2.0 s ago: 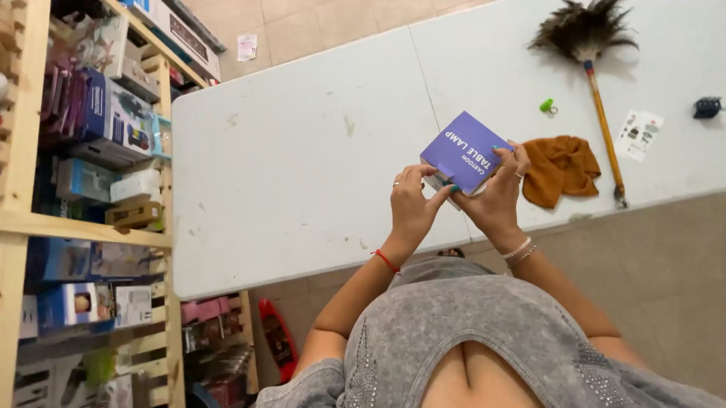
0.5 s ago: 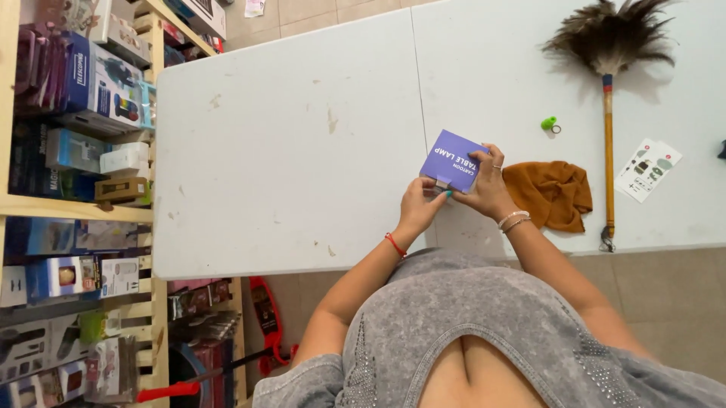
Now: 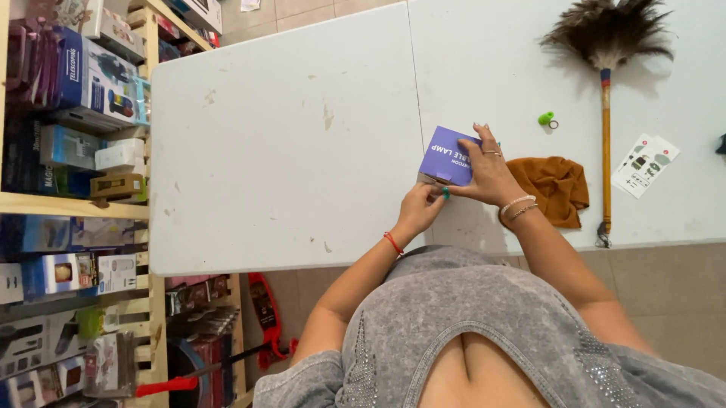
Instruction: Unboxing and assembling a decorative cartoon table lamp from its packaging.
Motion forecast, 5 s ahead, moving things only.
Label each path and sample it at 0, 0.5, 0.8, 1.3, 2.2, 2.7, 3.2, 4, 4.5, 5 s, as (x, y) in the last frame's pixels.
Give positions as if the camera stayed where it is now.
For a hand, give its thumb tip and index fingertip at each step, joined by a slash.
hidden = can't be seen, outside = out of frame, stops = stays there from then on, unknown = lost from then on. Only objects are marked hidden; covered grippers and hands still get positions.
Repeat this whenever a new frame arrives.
round yellow lamp base: hidden (451, 168) (451, 168) (451, 168) (444, 167) (441, 171) (470, 136) (501, 144) (514, 142) (487, 143)
clear plastic bag: hidden hidden hidden hidden (444, 166) (441, 169) (466, 133) (497, 133) (506, 136) (487, 132)
left hand: (445, 197)/(442, 195) (440, 203)/(446, 200) (441, 206)/(446, 205) (441, 185)/(434, 182) (452, 193)/(427, 146) (449, 194)/(424, 148) (449, 193)/(424, 149) (497, 172)/(489, 138) (468, 166)/(471, 162) (455, 139)/(474, 144)
right hand: (447, 192)/(461, 142) (462, 146)/(458, 127) (475, 116)/(480, 86) (453, 165)/(476, 120) (455, 179)/(446, 150) (455, 189)/(431, 147) (468, 153)/(469, 105) (516, 146)/(502, 106) (553, 124)/(505, 104) (521, 119)/(513, 107)

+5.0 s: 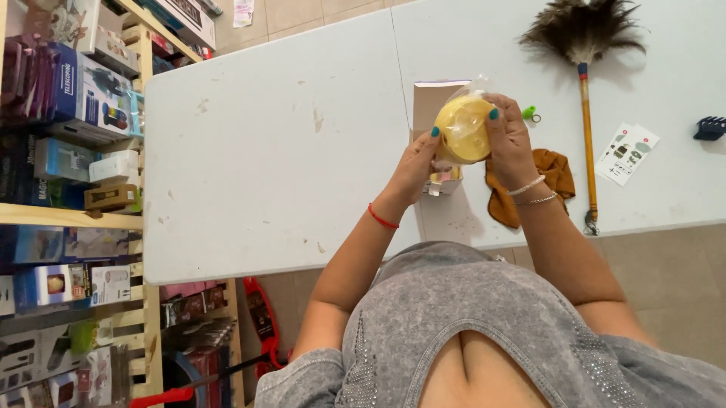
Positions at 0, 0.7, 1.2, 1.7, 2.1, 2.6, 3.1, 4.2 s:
purple table lamp box: (438, 159) (436, 158) (440, 161) (438, 164) (441, 155) (438, 159) (444, 111) (437, 117)
round yellow lamp base: (465, 129) (491, 143) stops
cartoon figure lamp with yellow head: (445, 175) (443, 162) (447, 163) (450, 168) (451, 158) (441, 149) (435, 164) (426, 163)
clear plastic bag: (465, 120) (491, 137) stops
left hand: (437, 130)/(456, 135) (440, 167)/(438, 156) (450, 185)/(451, 158) (448, 177)/(442, 166) (440, 161)/(441, 156) (420, 129)/(428, 122) (405, 134)/(411, 128) (369, 103)/(377, 93)
right hand: (499, 109)/(491, 98) (503, 134)/(515, 126) (442, 159)/(466, 136) (455, 160)/(471, 169) (467, 158)/(476, 161) (471, 147)/(472, 160) (507, 136)/(486, 142) (433, 186)/(435, 157)

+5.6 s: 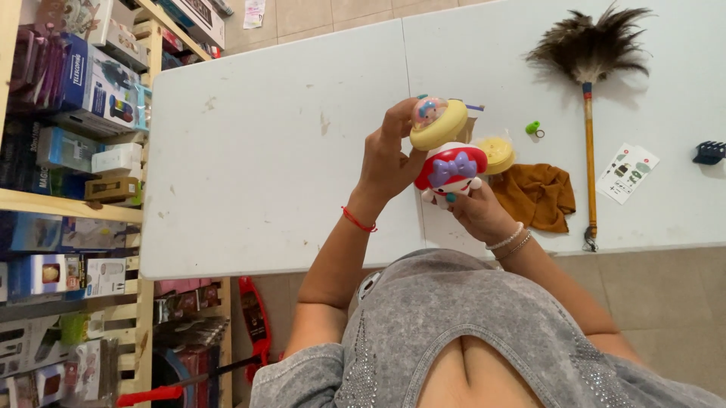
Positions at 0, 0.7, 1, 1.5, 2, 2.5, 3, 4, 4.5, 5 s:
cartoon figure lamp with yellow head: (450, 170) (446, 165) (445, 167) (444, 165) (446, 166) (447, 166) (449, 158) (424, 160) (464, 184) (467, 155)
brown cloth: (535, 195) (535, 195) (535, 195) (535, 195) (535, 195) (535, 195) (535, 195) (536, 186) (478, 167) (490, 159)
left hand: (427, 133)/(422, 105) (423, 124)/(413, 72) (403, 96)/(417, 63) (399, 89)/(416, 56) (405, 91)/(421, 68) (405, 98)/(414, 63) (462, 162)/(426, 117) (397, 171)/(426, 118) (481, 211)/(472, 159) (454, 171)/(454, 134)
right hand: (441, 198)/(438, 181) (446, 192)/(436, 175) (447, 188)/(434, 177) (445, 189)/(433, 177) (445, 190)/(437, 178) (445, 190)/(437, 175) (434, 195)/(473, 149) (536, 181)/(545, 178) (503, 206)/(485, 160) (471, 170)/(503, 136)

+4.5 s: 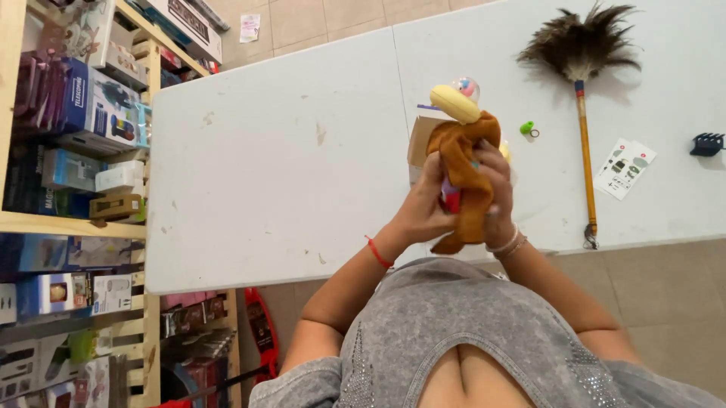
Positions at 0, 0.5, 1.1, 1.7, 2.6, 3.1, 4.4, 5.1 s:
round yellow lamp base: (504, 151) (504, 151) (504, 151) (504, 151) hidden hidden (480, 153) (506, 138)
cartoon figure lamp with yellow head: (453, 187) (446, 164) (407, 135) (326, 141) (423, 130) (501, 112) (408, 151) (424, 99)
clear plastic bag: (486, 150) (486, 150) (486, 150) (486, 150) hidden hidden (477, 145) (502, 129)
brown cloth: (465, 170) (478, 162) (437, 158) (414, 140) (477, 171) (481, 210) (535, 164) (535, 164)
left hand: (471, 213)/(460, 162) (441, 175)/(439, 139) (404, 128)/(419, 135) (324, 121)/(355, 126) (440, 147)/(406, 109) (480, 148)/(477, 128) (422, 187)/(430, 161) (438, 151)/(427, 112)
right hand: (492, 208)/(472, 162) (460, 173)/(489, 138) (423, 171)/(435, 133) (400, 185)/(404, 161) (485, 132)/(463, 136) (523, 148)/(477, 148) (473, 185)/(473, 140) (500, 145)/(516, 127)

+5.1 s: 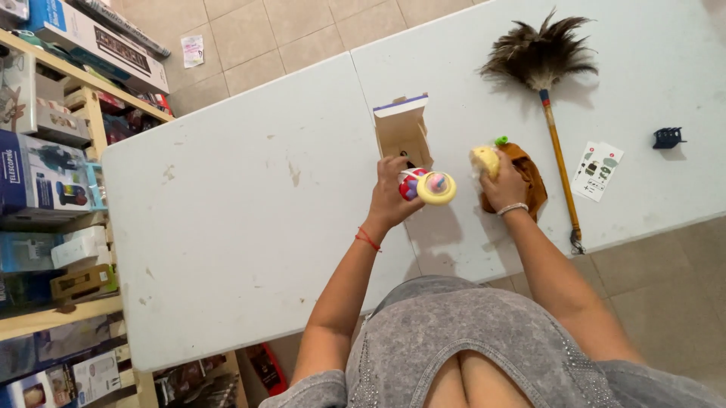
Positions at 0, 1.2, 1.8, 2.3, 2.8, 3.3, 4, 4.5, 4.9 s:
round yellow lamp base: (485, 162) (451, 213) (443, 224) (426, 218) (437, 216) (452, 206) (434, 217) (411, 205) (407, 203)
cartoon figure lamp with yellow head: (417, 185) (376, 325) stops
clear plastic bag: (483, 161) (451, 218) (459, 232) (440, 220) (407, 208) (337, 196) (308, 258) stops
left hand: (426, 197)/(409, 160) (405, 204)/(422, 187) (430, 218)/(436, 211) (390, 212)/(408, 206) (376, 198)/(383, 201) (298, 199)/(303, 199) (349, 209)/(382, 179) (390, 207)/(390, 178) (392, 209)/(381, 176)
right hand: (483, 173)/(495, 152) (470, 208)/(467, 194) (471, 204)/(472, 203) (463, 225)/(468, 198) (443, 230)/(453, 202) (457, 222)/(479, 208) (445, 220)/(459, 217) (425, 243)/(431, 236) (425, 237)/(431, 228)

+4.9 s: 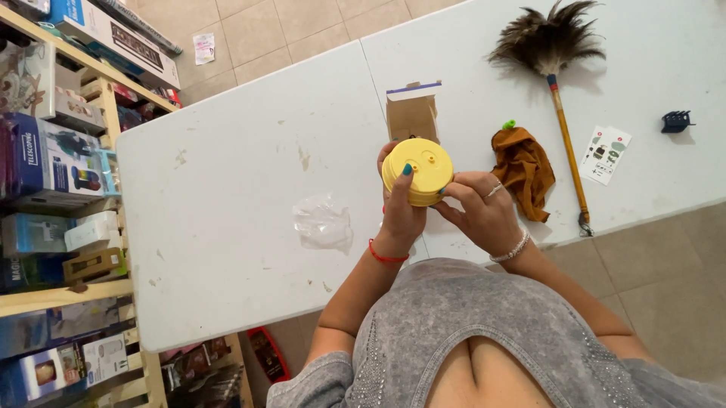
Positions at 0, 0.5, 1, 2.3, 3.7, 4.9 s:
round yellow lamp base: (417, 171) (402, 166) (409, 170) (374, 198) (426, 182) (428, 179)
cartoon figure lamp with yellow head: (401, 208) (401, 208) hidden (404, 218) (472, 134) (421, 142)
left hand: (404, 170)/(393, 142) (387, 169)/(376, 138) (394, 173)/(384, 139) (350, 196)/(357, 166) (388, 152)/(415, 143) (443, 174)/(424, 149)
right hand: (436, 198)/(443, 187) (437, 211)/(447, 208) (442, 212)/(442, 209) (383, 222)/(403, 196) (451, 141)/(496, 95) (421, 143)/(437, 92)

